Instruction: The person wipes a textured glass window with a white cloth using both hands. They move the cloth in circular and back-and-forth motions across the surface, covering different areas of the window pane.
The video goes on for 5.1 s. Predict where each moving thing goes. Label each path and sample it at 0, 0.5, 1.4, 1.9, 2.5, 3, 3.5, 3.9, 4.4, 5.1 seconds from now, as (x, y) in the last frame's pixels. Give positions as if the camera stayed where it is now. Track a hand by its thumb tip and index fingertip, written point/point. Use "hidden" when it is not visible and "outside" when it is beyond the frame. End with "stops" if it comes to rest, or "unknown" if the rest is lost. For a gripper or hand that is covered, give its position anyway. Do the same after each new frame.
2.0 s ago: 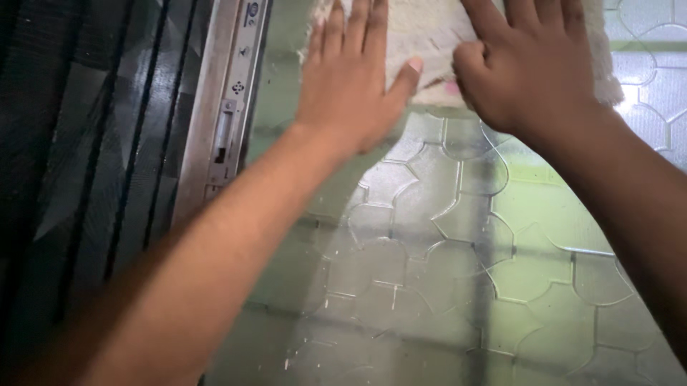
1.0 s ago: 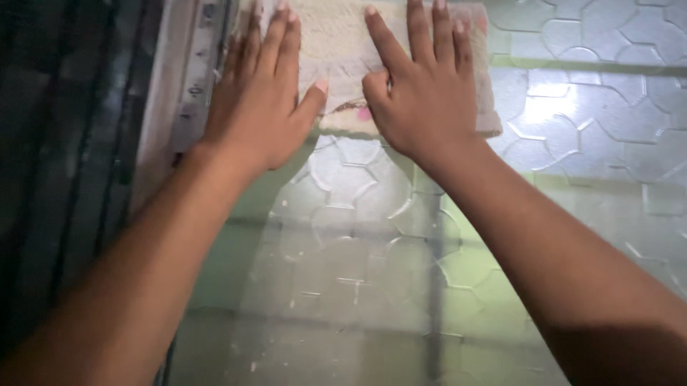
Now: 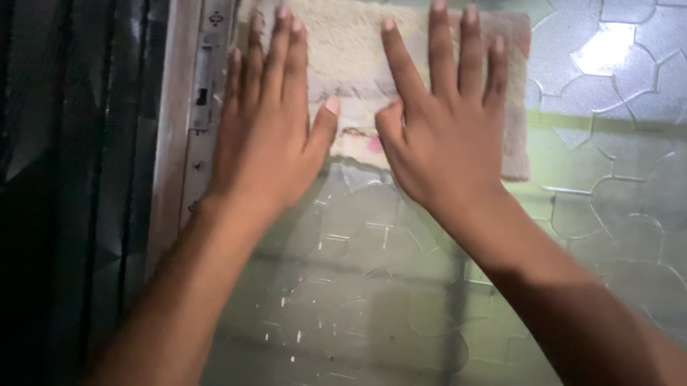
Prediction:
white cloth: (378, 86) (396, 82) (385, 132) (378, 133) (396, 143) (389, 179) (413, 123) (439, 159) (377, 220) (383, 227)
left hand: (332, 104)/(291, 24) (351, 97)/(313, 45) (340, 169)/(296, 85) (344, 164)/(301, 85) (380, 179)/(328, 95) (367, 209)/(316, 120) (391, 156)/(337, 66) (411, 194)/(360, 100) (332, 253)/(276, 150) (344, 266)/(280, 170)
right hand: (395, 103)/(391, 22) (441, 97)/(437, 80) (403, 157)/(401, 81) (405, 154)/(408, 94) (429, 171)/(426, 95) (412, 206)/(411, 127) (435, 141)/(443, 70) (464, 185)/(467, 110) (390, 240)/(392, 160) (401, 248)/(404, 174)

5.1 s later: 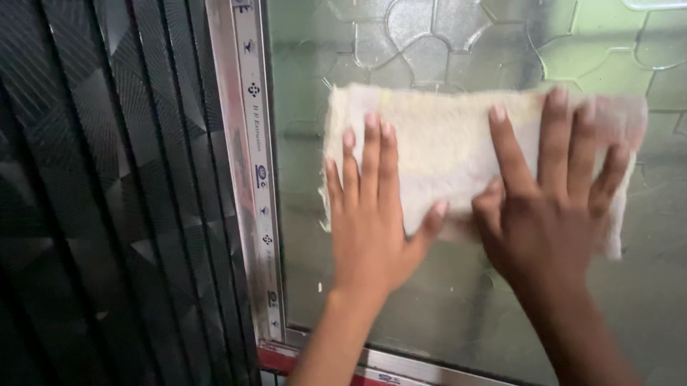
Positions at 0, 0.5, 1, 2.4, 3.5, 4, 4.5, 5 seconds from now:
white cloth: (478, 167) (468, 236) (434, 204) (436, 221) (465, 264) (513, 212) (471, 269) (525, 178)
left hand: (443, 201)/(381, 128) (429, 254)/(377, 183) (415, 229)/(348, 163) (415, 249)/(344, 188) (433, 285)/(375, 225) (480, 238)/(419, 172) (436, 284)/(387, 225) (509, 208)/(447, 141)
right hand: (493, 181)/(498, 112) (467, 256)/(493, 191) (436, 222)/(464, 159) (437, 253)/(458, 185) (456, 299)/(494, 230) (503, 255)/(560, 179) (473, 305)/(504, 249) (536, 222)/(582, 154)

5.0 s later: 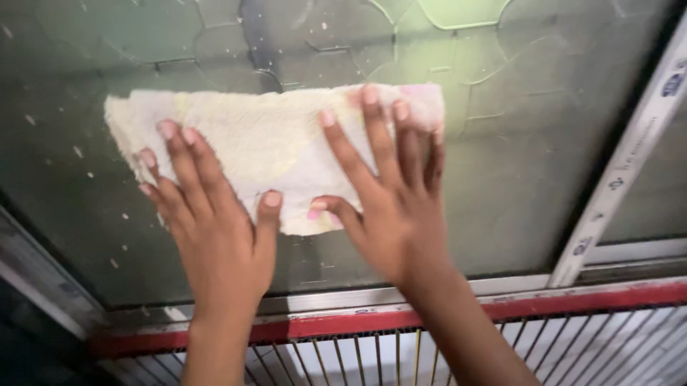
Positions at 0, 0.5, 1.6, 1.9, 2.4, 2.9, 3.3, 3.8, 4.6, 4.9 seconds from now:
white cloth: (288, 159) (349, 223) (202, 284) (229, 228) (306, 149) (240, 179) (157, 33) (248, 67) outside outside
left hand: (281, 194)/(193, 138) (306, 247)/(263, 212) (256, 256)/(195, 234) (218, 240)/(139, 205) (291, 168)/(223, 105) (209, 194)/(133, 162) (120, 56)/outside (211, 95)/outside outside unknown
right hand: (317, 197)/(330, 123) (369, 240)/(400, 177) (315, 262)/(328, 223) (261, 238)/(264, 189) (295, 184)/(322, 122) unknown

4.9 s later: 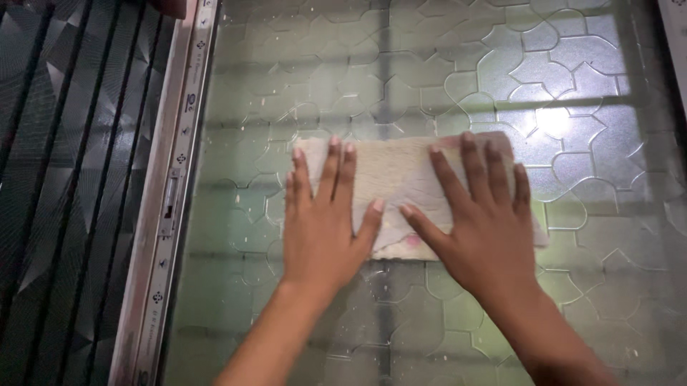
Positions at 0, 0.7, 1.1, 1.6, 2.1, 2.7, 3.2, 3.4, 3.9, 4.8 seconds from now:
white cloth: (408, 198) (420, 221) (411, 200) (440, 116) (462, 105) (433, 81) (428, 19) (429, 15) (421, 27) outside
left hand: (377, 204)/(345, 148) (395, 232)/(350, 167) (383, 210)/(336, 147) (415, 128)/(368, 69) (433, 117)/(391, 45) (406, 93)/(366, 26) (402, 30)/outside (406, 26)/outside (395, 39)/outside outside
right hand: (410, 213)/(437, 150) (417, 238)/(450, 172) (409, 213)/(439, 145) (441, 123)/(470, 53) (465, 116)/(494, 56) (438, 85)/(462, 21) (434, 17)/outside (436, 16)/outside (425, 49)/outside outside

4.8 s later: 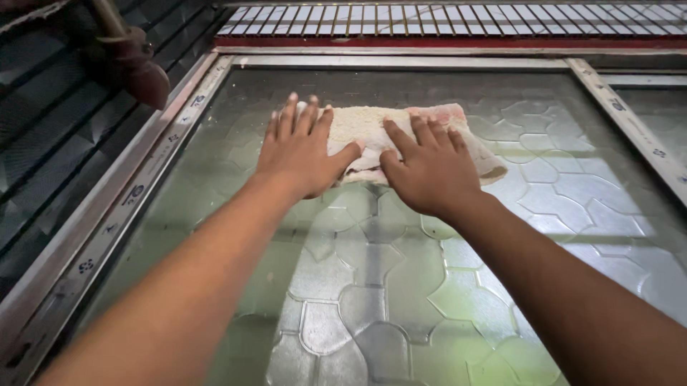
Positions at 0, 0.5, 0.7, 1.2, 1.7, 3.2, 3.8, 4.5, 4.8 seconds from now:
white cloth: (382, 145) (370, 140) (375, 149) (369, 112) (370, 115) (346, 83) (377, 108) stops
left hand: (357, 147)/(324, 106) (353, 155)/(340, 126) (358, 169)/(344, 135) (352, 130)/(337, 98) (360, 132)/(347, 101) (335, 96)/(325, 71) (359, 121)/(351, 95) (366, 120)/(356, 92) (365, 126)/(355, 98)
right hand: (388, 155)/(391, 120) (388, 150)/(408, 115) (392, 164)/(408, 126) (382, 127)/(385, 97) (394, 126)/(399, 94) (379, 94)/(384, 65) (404, 121)/(403, 92) (397, 116)/(404, 90) (398, 123)/(405, 96)

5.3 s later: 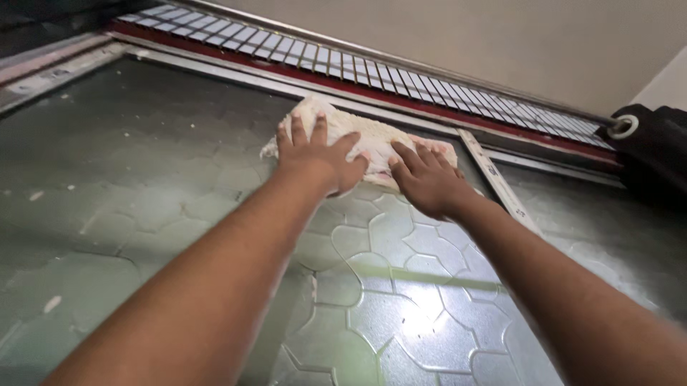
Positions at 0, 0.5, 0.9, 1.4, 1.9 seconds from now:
white cloth: (370, 147) (375, 148) (377, 147) (378, 145) (381, 156)
left hand: (365, 158)/(355, 131) (365, 159)/(355, 130) (368, 162)/(356, 130) (370, 162)/(357, 132) (370, 176)/(358, 145)
right hand: (393, 164)/(397, 141) (398, 162)/(399, 140) (400, 165)/(405, 142) (400, 158)/(407, 129) (403, 174)/(409, 148)

